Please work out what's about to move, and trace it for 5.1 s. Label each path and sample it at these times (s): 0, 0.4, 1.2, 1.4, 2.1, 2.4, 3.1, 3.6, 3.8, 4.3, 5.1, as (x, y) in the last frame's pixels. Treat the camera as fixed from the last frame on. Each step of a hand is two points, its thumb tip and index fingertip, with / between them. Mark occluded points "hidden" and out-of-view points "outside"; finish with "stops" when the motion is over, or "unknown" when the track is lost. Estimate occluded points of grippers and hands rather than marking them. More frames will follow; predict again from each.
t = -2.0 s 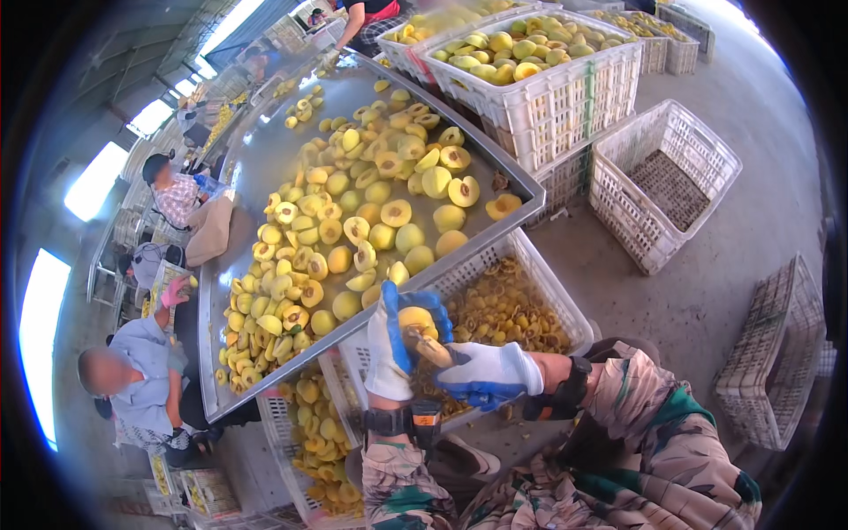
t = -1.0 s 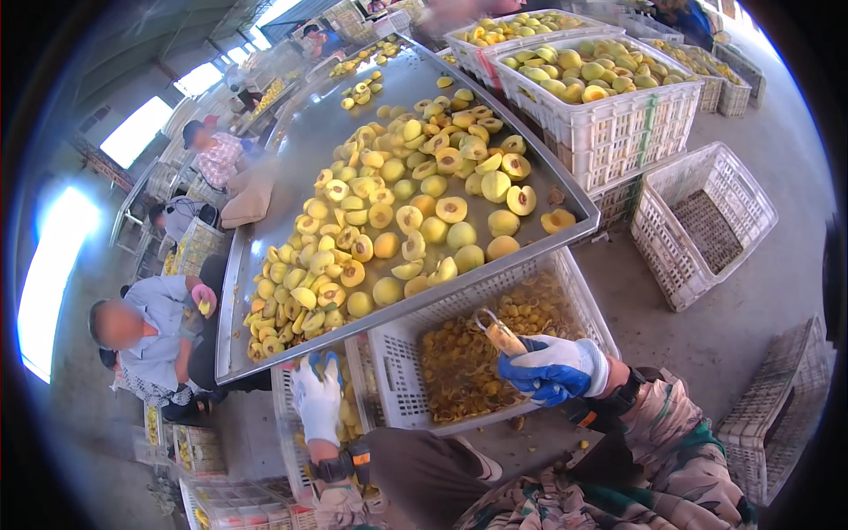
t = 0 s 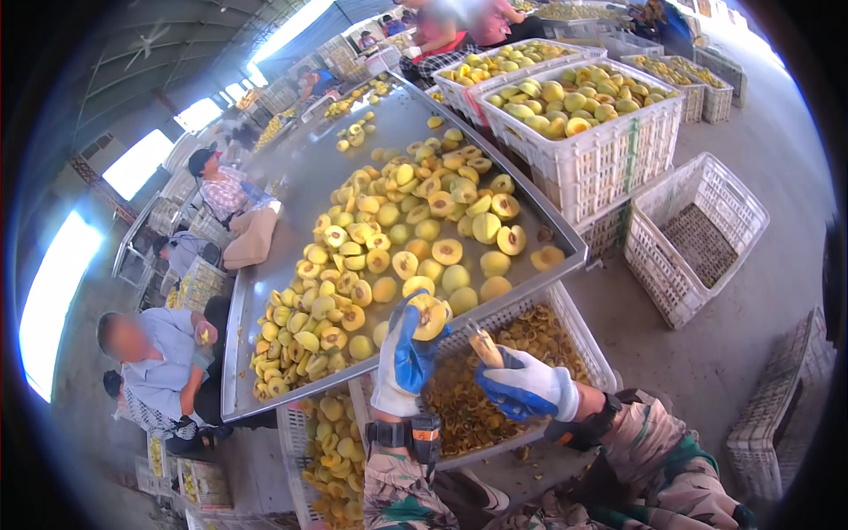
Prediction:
wooden-handled pitting knife: (484, 347) (475, 350) (469, 356) (470, 361) (479, 346) (475, 352) (474, 367) (470, 361) (471, 368) (464, 384) (489, 366)
yellow peach half: (427, 317) (454, 336) (456, 335) (457, 337) (463, 321) (461, 325) (464, 343) (457, 332) (459, 338) (454, 360) hidden
pale yellow peach half: (360, 347) (360, 347) (360, 347) (360, 347) (360, 347) (360, 347) (360, 347) (360, 347) (360, 347) (360, 347) (371, 326)
left hand: (405, 311)/(419, 297) (457, 335)/(448, 314) (423, 323)/(442, 315) (425, 310)/(450, 313) (436, 309)/(444, 300) (431, 315)/(439, 304) (430, 306)/(460, 317) (416, 307)/(459, 308) (408, 310)/(444, 311) (421, 328)/(462, 338) (381, 337)/(369, 308)
right hand: (483, 373)/(483, 375) (471, 379)/(478, 371) (469, 384)/(478, 374) (470, 385)/(480, 374) (473, 372)/(484, 359) (472, 381)/(483, 364) (474, 398)/(478, 390) (465, 385)/(459, 379) (464, 391)/(466, 381) (471, 402)/(476, 408) (494, 394)/(497, 396)

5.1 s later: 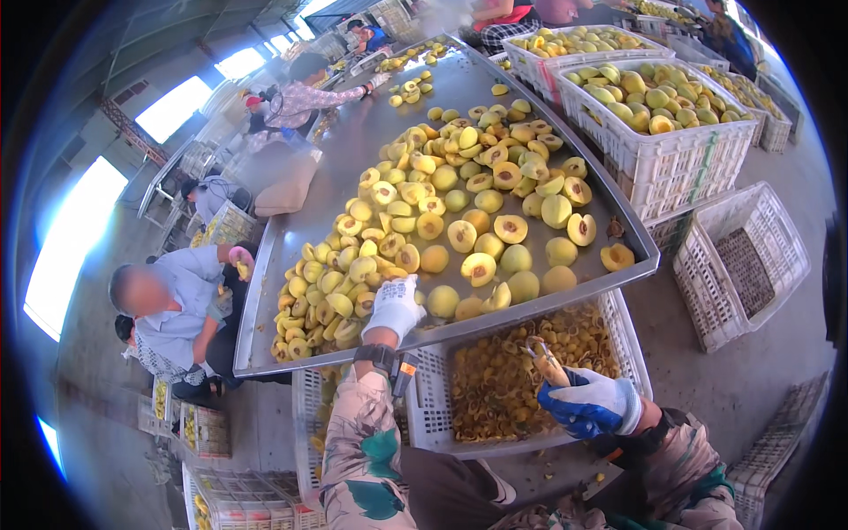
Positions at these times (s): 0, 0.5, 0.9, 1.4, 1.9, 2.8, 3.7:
wooden-handled pitting knife: (549, 367) (522, 360) (520, 365) (516, 377) (507, 386) (512, 390) (552, 352)
pale yellow peach half: (413, 297) (474, 332) (500, 367) (491, 371) (493, 368) (501, 363) hidden
left hand: (422, 311)/(413, 276) (453, 337)/(460, 302) (474, 337)/(494, 317) (470, 324)/(479, 307) (482, 311)/(503, 320) (473, 318)/(513, 334) (443, 313)/(438, 283)
right hand: (549, 399)/(551, 401) (517, 389)/(520, 387) (515, 399)/(520, 387) (515, 408)/(518, 404) (509, 417)/(516, 403) (520, 418)/(526, 421) (548, 385)/(552, 391)

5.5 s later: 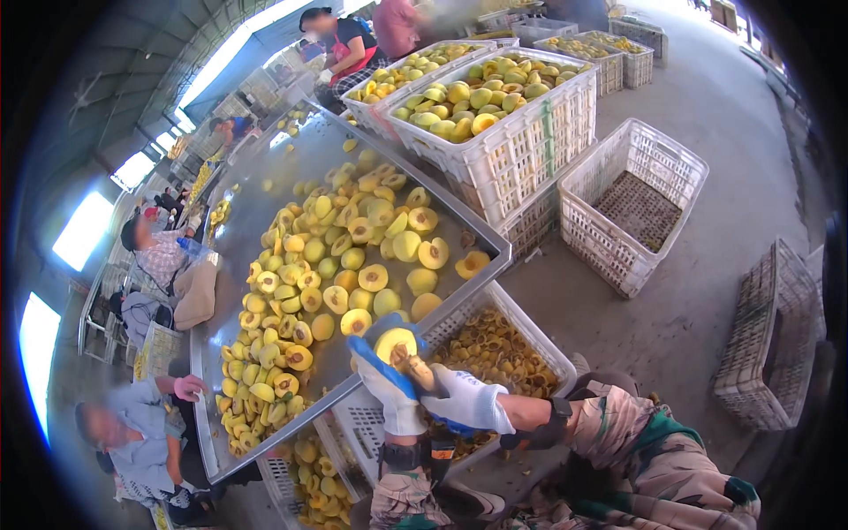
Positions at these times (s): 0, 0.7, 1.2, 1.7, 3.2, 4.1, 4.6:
wooden-handled pitting knife: (417, 370) (409, 385) (404, 398) (433, 404) (419, 388) (413, 401) (412, 411)
greenish-yellow peach half: (395, 347) (395, 358) (394, 373) hidden hidden hidden hidden
yellow peach half: hidden hidden hidden hidden (394, 367) (387, 381) (402, 384)
left hand: (351, 338)/(388, 322) (359, 329)/(391, 335) (367, 344)/(396, 358) (297, 479)/(279, 471) (360, 371)/(384, 350) (342, 374)/(387, 350) (360, 365)/(402, 363)
right hand: (418, 397)/(421, 384) (414, 406)/(409, 411) (420, 399)/(413, 426) (441, 430)/(441, 431) (431, 415)/(438, 396) (422, 431)/(424, 412) (427, 432)/(432, 434)

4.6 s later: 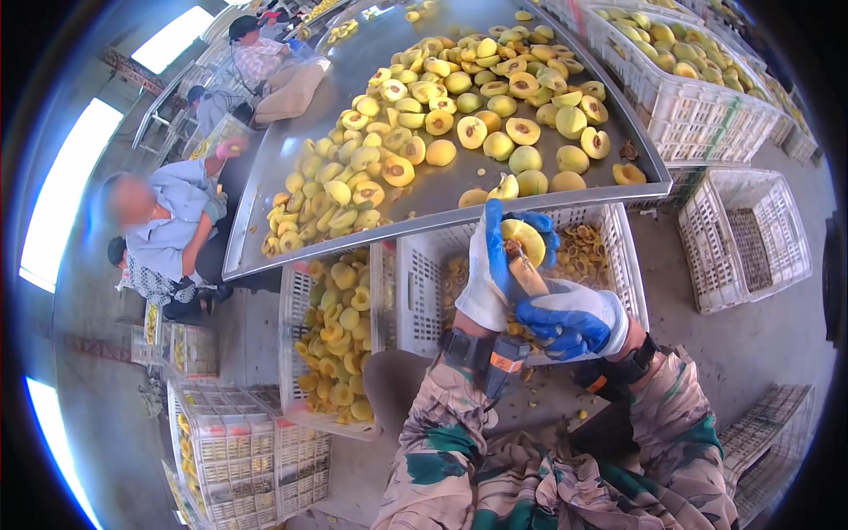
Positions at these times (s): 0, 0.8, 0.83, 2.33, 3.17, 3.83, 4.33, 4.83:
wooden-handled pitting knife: (525, 274) (565, 245) (565, 244) (527, 253) (520, 265) (531, 258) (526, 263) (533, 249)
orange-yellow peach half: hidden hidden hidden (520, 218) (512, 229) (514, 226) (509, 230) (489, 238)
left hand: (489, 200)/(534, 221) (393, 176)/(391, 152) (396, 175)/(396, 153) (490, 190)/(517, 193) (477, 195)/(503, 203) (481, 192)/(520, 210) (477, 187)/(514, 211) (480, 215)/(491, 217)
right hand: (529, 306)/(531, 312) (565, 286)/(566, 288) (565, 284)/(566, 288) (519, 281)/(528, 270) (515, 296)/(505, 289) (525, 290)/(516, 286) (526, 290)/(527, 302) (535, 281)/(542, 267)

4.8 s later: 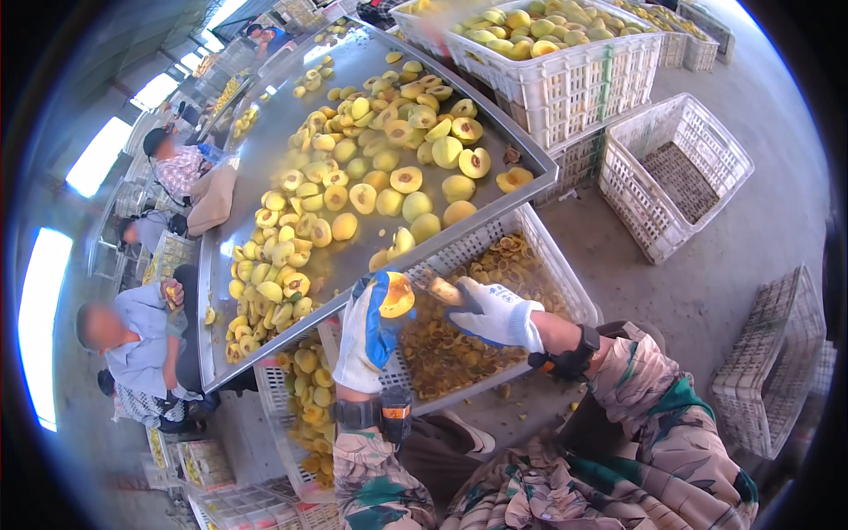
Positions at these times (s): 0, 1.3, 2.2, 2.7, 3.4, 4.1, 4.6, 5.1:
wooden-handled pitting knife: (441, 289) (469, 298) (485, 305) (493, 312) (494, 319) (495, 326) (466, 342) (445, 306)
orange-yellow peach half: (395, 295) (411, 317) (310, 381) hidden hidden hidden hidden hidden
white crate of pitted peach halves: (306, 415) (306, 415) (306, 415) (331, 415) (313, 416) stops
left hand: (378, 280)/(392, 276) (399, 302)/(408, 298) (294, 386)/(294, 375) (309, 473)/(307, 474) (331, 430)/(310, 424) (308, 373)/(302, 363) (267, 323)/(256, 302) (290, 300)/(285, 285)
right hand: (451, 317)/(457, 301) (477, 313)/(475, 295) (493, 316)/(496, 298) (496, 323)/(500, 302) (496, 337)/(501, 314) (493, 342)/(502, 318) (470, 360)/(476, 337) (448, 335)/(449, 311)

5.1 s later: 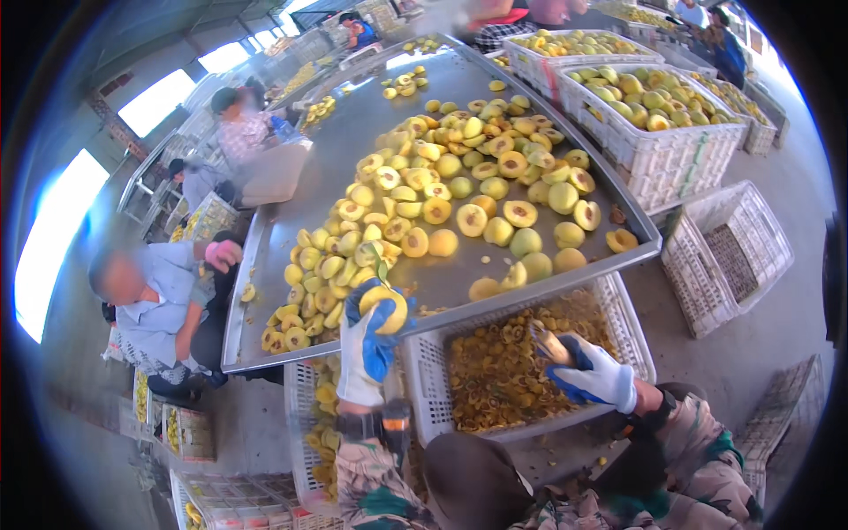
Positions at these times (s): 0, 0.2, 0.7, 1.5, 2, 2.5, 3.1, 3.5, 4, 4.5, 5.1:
wooden-handled pitting knife: (550, 346) (544, 340) (575, 319) (563, 335) (556, 345) (553, 347) (550, 355) (565, 357) (569, 349) (586, 328) (587, 314)
yellow peach half with leaf: (383, 309) (473, 323) (544, 312) (546, 317) (542, 326) (543, 331) (555, 327) (563, 326) (560, 317) (490, 313) (522, 301)
left hand: (385, 306)/(379, 288) (472, 319)/(462, 296) (506, 305)/(530, 283) (517, 292)/(546, 284) (530, 293)/(554, 310) (530, 300)/(549, 307) (529, 287)/(552, 303) (553, 281)/(574, 305) (536, 265)/(560, 286) (449, 288)/(495, 287) (523, 297)/(520, 281)
right hand: (551, 374)/(549, 351) (546, 374)/(539, 352) (570, 351)/(571, 320) (564, 362)/(574, 348) (558, 369)/(569, 353) (557, 372)/(566, 360) (547, 384)/(551, 376) (563, 381)/(557, 379) (573, 370)/(577, 379) (583, 353)/(576, 358) (572, 346)/(565, 342)

